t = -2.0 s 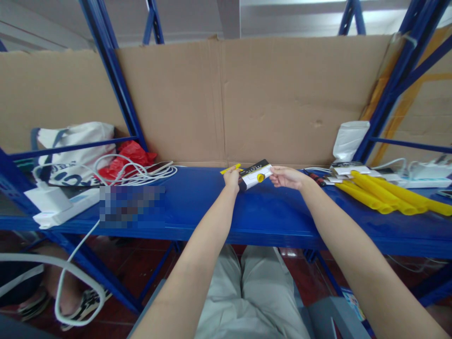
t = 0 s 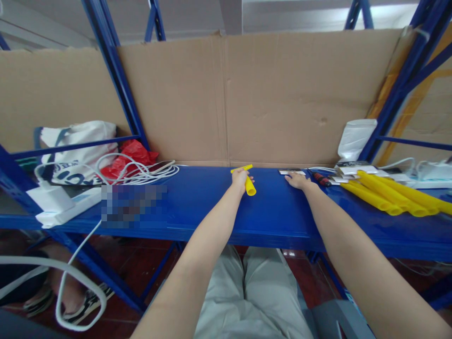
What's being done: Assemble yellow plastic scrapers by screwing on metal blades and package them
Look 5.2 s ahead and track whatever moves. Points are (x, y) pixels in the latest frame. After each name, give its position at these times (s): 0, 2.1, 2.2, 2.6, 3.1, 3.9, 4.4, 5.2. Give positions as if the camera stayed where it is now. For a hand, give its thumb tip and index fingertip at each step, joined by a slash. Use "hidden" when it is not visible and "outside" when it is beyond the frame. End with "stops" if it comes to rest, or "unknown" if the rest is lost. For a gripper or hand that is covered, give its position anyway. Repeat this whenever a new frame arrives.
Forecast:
red and black screwdriver: (319, 178) (318, 176) (318, 176) (321, 170) (325, 154) (290, 161) stops
left hand: (249, 173)/(244, 166) (257, 179)/(257, 177) stops
right hand: (285, 175)/(286, 172) (313, 175)/(318, 172) (314, 178)/(320, 175) (319, 170)/(325, 171) (331, 147)/(335, 147) (300, 146)/(303, 152) stops

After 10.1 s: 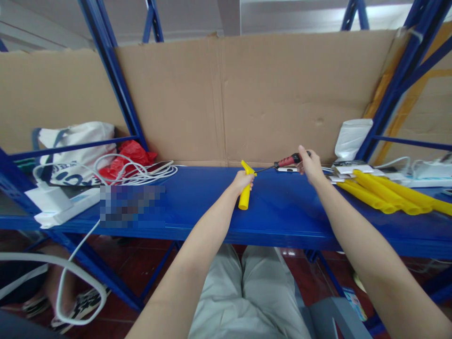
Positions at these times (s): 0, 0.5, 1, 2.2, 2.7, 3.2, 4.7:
red and black screwdriver: (287, 161) (287, 161) (287, 160) (287, 161) (289, 161) hidden (262, 182)
left hand: (254, 179)/(254, 176) (253, 179)/(254, 176) (254, 179)/(254, 176) (254, 179)/(255, 176) (255, 179)/(254, 176) (256, 178)/(254, 175) (263, 182)/(264, 180)

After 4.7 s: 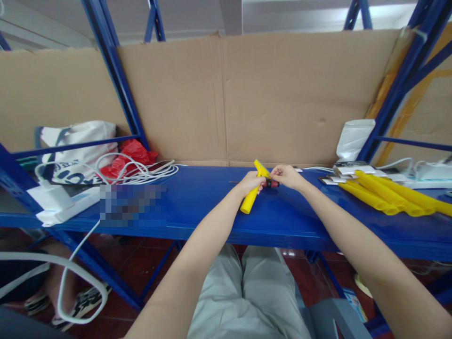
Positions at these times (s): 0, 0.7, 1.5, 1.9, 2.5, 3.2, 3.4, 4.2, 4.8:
yellow plastic scraper: (254, 190) (252, 190) (281, 181) (294, 176) (281, 173) (243, 184) stops
right hand: (271, 177)/(272, 177) (306, 181)/(306, 182) (303, 173)/(302, 174) (310, 172)/(307, 170) (303, 178)/(298, 171) (302, 178)/(299, 172) (302, 178)/(299, 173) (304, 178)/(296, 177) (303, 175)/(295, 174)

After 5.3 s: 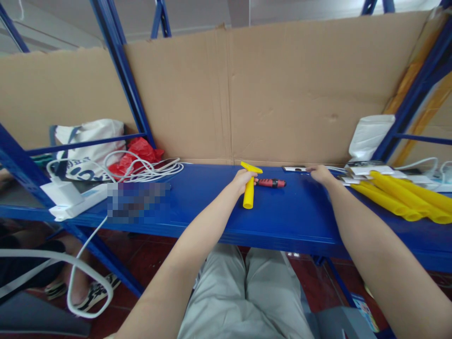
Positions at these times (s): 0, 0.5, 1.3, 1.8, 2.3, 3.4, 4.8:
red and black screwdriver: (266, 183) (266, 183) (266, 183) (266, 183) (268, 175) (284, 156) (291, 163)
left hand: (257, 175)/(259, 170) (258, 175)/(259, 170) (257, 175)/(258, 169) (252, 174)/(248, 167) (248, 172)/(238, 166) (260, 177)/(255, 171) (266, 180)/(260, 172)

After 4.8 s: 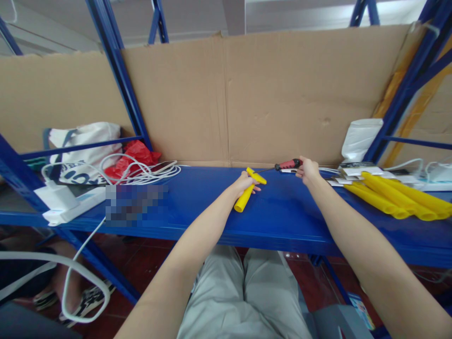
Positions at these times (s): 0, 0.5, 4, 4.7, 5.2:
left hand: (263, 181)/(257, 174) (261, 180)/(254, 175) (252, 183)/(248, 171) stops
right hand: (298, 158)/(303, 160) (297, 148)/(304, 154) unknown

